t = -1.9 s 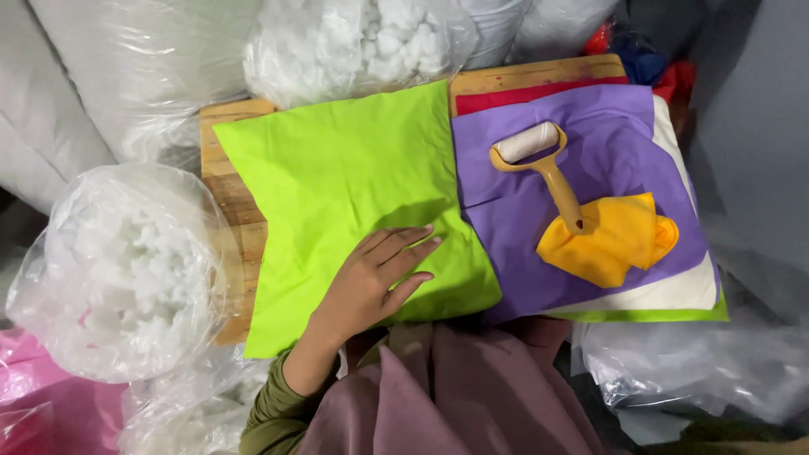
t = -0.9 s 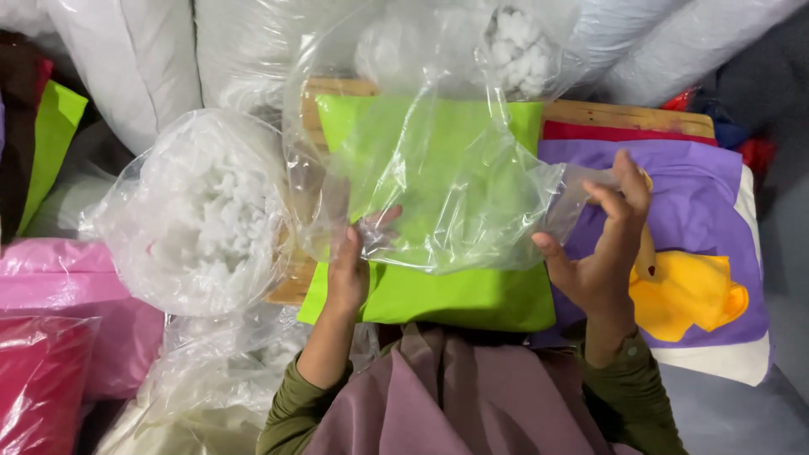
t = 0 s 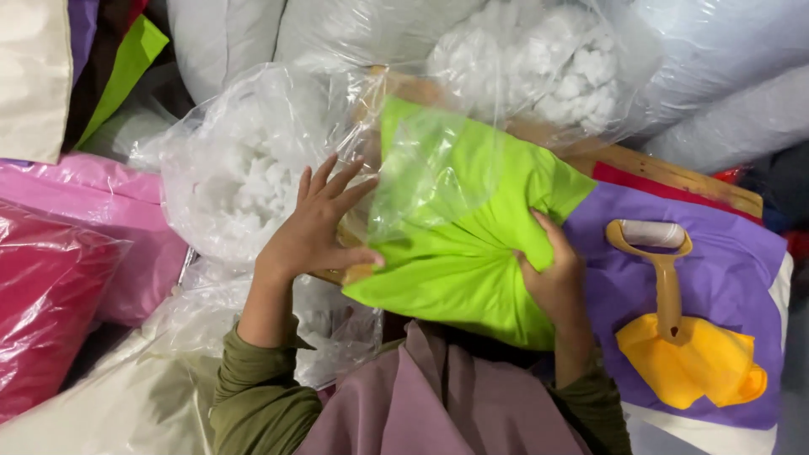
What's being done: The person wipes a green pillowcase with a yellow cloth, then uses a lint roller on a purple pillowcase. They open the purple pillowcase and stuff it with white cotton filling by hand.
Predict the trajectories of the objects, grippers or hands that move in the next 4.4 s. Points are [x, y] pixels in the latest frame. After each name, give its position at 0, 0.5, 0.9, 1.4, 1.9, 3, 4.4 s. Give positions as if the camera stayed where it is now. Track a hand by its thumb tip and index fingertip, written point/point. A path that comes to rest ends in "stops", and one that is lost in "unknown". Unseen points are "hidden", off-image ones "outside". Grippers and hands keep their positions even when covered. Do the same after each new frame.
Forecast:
lime green pillow: [465, 227] [630, 280] [686, 268] [557, 275] [549, 268] [512, 267] [483, 262]
clear plastic bag: [398, 152] [437, 196] [443, 208] [410, 173] [430, 154] [516, 130] [482, 175]
left hand: [375, 260]/[377, 179] [430, 197]/[456, 188] [419, 200]/[458, 174] [440, 221]/[456, 186] [467, 226]/[497, 180] [410, 245]/[397, 200] [443, 262]/[389, 206]
right hand: [516, 254]/[535, 209] [688, 344]/[686, 292] [737, 357]/[736, 352] [651, 260]/[630, 215] [596, 217]/[612, 176] [565, 255]/[579, 240] [443, 265]/[460, 205]

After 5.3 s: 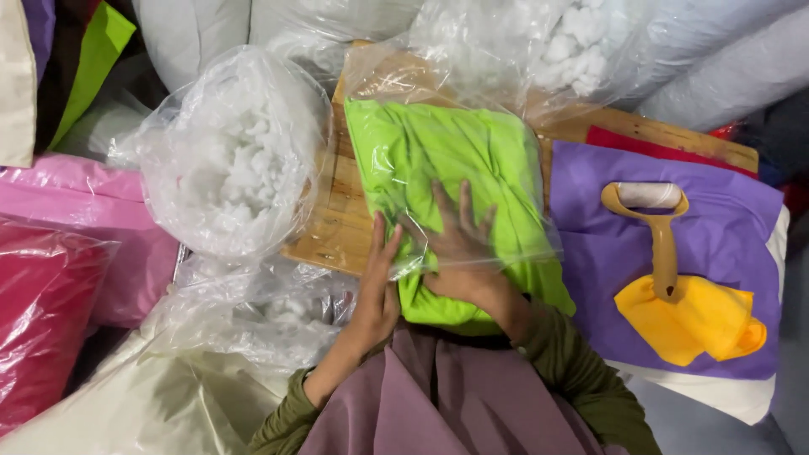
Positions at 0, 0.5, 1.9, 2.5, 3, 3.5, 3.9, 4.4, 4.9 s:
lime green pillow: [453, 212] [442, 175] [427, 120] [491, 213] [469, 206] [463, 203] [526, 207] [505, 194] [505, 194]
clear plastic bag: [445, 162] [438, 178] [450, 146] [484, 219] [467, 216] [464, 211] [521, 219] [502, 204] [502, 204]
yellow cloth: [689, 318] [689, 318] [689, 318] [689, 318] [689, 318] [689, 318] [689, 318] [673, 321] [753, 306]
left hand: [407, 289]/[407, 232] [387, 291]/[402, 255] [469, 49]/[442, 31] [505, 315]/[501, 252] [470, 187]/[456, 139] [432, 179]/[414, 138] [474, 202]/[447, 146] [501, 288]/[499, 216] [495, 328]/[487, 236]
right hand: [412, 272]/[396, 216] [407, 229]/[386, 185] [527, 286]/[516, 281] [571, 348]/[557, 319] [460, 189]/[471, 145] [472, 195]/[471, 162] [550, 232]/[572, 195] [681, 325]/[700, 303] [722, 329]/[774, 317]

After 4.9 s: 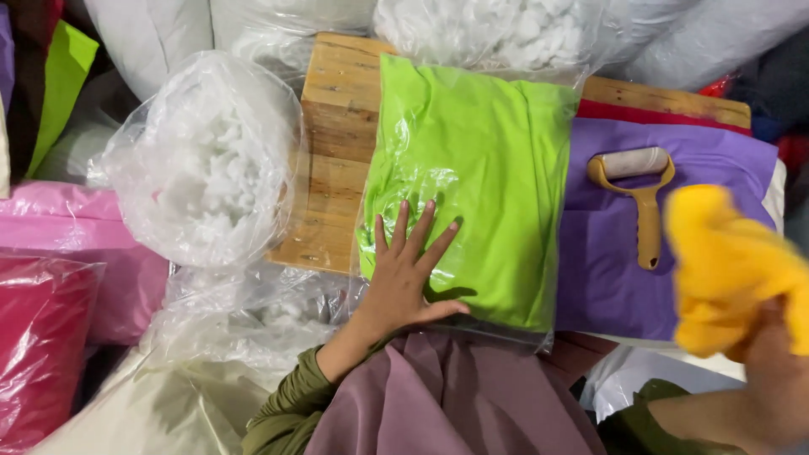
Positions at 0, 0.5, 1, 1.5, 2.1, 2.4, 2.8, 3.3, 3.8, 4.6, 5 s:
lime green pillow: [468, 196] [468, 196] [468, 196] [468, 196] [468, 196] [468, 196] [468, 196] [468, 196] [468, 196] [532, 184] [539, 200]
clear plastic bag: [465, 205] [465, 205] [465, 205] [465, 205] [465, 205] [465, 205] [465, 205] [465, 205] [465, 205] [531, 194] [536, 218]
yellow cloth: [733, 272] [457, 204] [439, 139] [496, 64] [481, 134] [562, 105] [450, 206] [530, 212] [562, 241] [660, 254] [707, 203]
left hand: [471, 317]/[457, 224] [467, 294]/[436, 215] [460, 264]/[418, 184] [460, 255]/[415, 180] [466, 241]/[428, 175] [462, 250]/[426, 185] [467, 286]/[429, 211] [456, 267]/[430, 209] [431, 257]/[370, 207] [567, 276]/[588, 168] [441, 129]/[425, 113]
right hand: [704, 298]/[755, 282] [461, 202]/[442, 185] [448, 174]/[445, 129] [490, 90]/[485, 66] [484, 170]/[477, 141] [554, 132]/[558, 104] [454, 241]/[451, 210] [530, 247]/[540, 213] [565, 274]/[575, 250] [643, 283]/[671, 271] [711, 237]/[744, 210]

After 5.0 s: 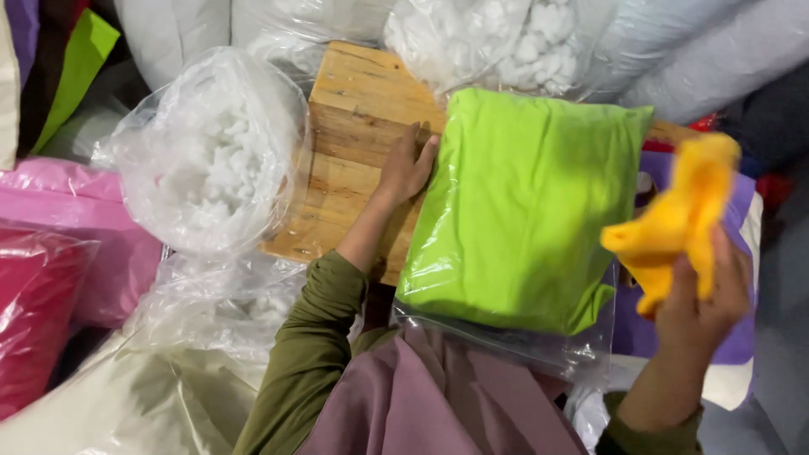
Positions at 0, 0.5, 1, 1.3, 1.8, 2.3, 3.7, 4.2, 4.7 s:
lime green pillow: [525, 212] [482, 197] [480, 191] stops
clear plastic bag: [521, 230] [479, 209] stops
yellow cloth: [676, 221] [457, 118] [572, 156] [445, 164] [580, 213] [509, 236] [491, 103] [501, 145] [602, 233]
left hand: [436, 138]/[422, 123] [435, 136]/[438, 111] [417, 146]/[405, 122] [421, 200]/[411, 169] [416, 208]/[406, 174] [447, 245]/[436, 202] [462, 147]/[465, 114] [462, 147]/[466, 110] [424, 160]/[401, 129]
right hand: [679, 254]/[710, 231] [461, 147]/[446, 123] [570, 179]/[581, 145] [436, 211]/[427, 186] [560, 246]/[563, 219] [500, 273]/[496, 251] [495, 142]/[486, 116] [498, 185]/[496, 156] [602, 263]/[601, 242]

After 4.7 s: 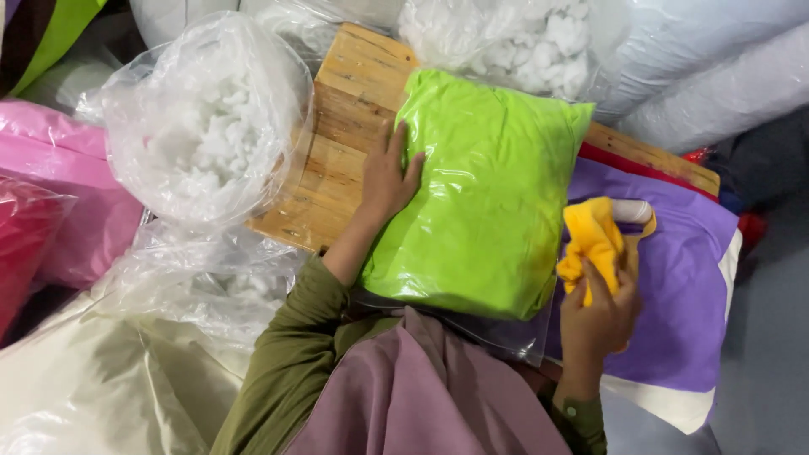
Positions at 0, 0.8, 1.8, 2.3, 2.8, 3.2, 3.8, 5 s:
lime green pillow: [478, 196] [480, 200] outside outside [269, 409] hidden hidden hidden
clear plastic bag: [474, 211] [477, 212] outside outside [280, 407] hidden hidden hidden
yellow cloth: [592, 250] [610, 272] [610, 272] [610, 272] [610, 272] [619, 258] [623, 271] [656, 251]
lint roller with tan handle: [632, 227] [632, 227] [632, 227] [632, 227] [632, 227] [625, 206] [631, 208] [664, 191]
purple pillowcase: [645, 276] [645, 276] [645, 276] [645, 276] [645, 276] [634, 268] [636, 261] [465, 194]
left hand: [426, 157]/[406, 123] [419, 209]/[396, 171] outside outside/[176, 400] [366, 315]/[370, 277] [565, 203]/[565, 167] [542, 196]/[572, 169] [456, 212]/[470, 159]
right hand: [588, 279]/[590, 259] [513, 280]/[526, 254] [261, 424]/[207, 428] [304, 412]/[271, 413] [493, 327]/[486, 312] [602, 248]/[668, 233] [627, 253]/[668, 242] [665, 227]/[694, 221]

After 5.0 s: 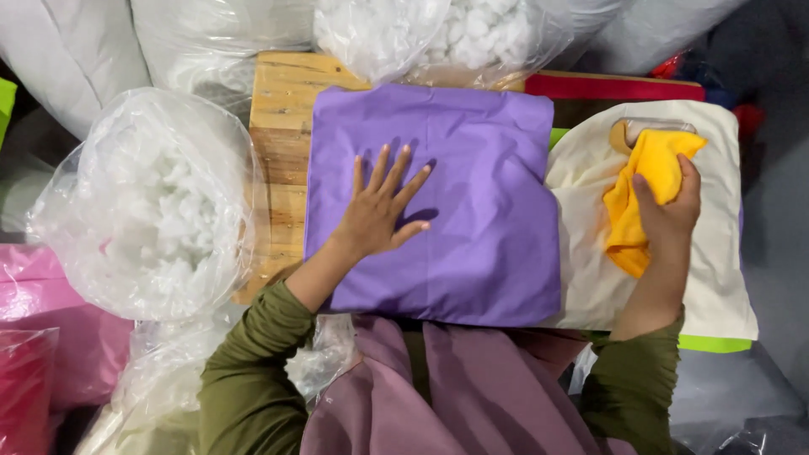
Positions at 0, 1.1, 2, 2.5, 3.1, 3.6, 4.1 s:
lint roller with tan handle: [638, 139] [562, 110] [417, 169] [404, 155] [406, 178] [397, 175] [459, 262]
purple pillowcase: [432, 205] [428, 203] [404, 187] stops
left hand: [429, 225]/[426, 167] [386, 111]/[368, 93] [306, 108]/[289, 119] [303, 109]/[292, 127] [295, 120]/[296, 123] stops
right hand: [651, 175]/[679, 158] [554, 139]/[554, 138] [426, 186]/[416, 161] [409, 166]/[401, 144] [409, 190]/[398, 169] [402, 194]/[394, 171] [473, 277]/[459, 255]

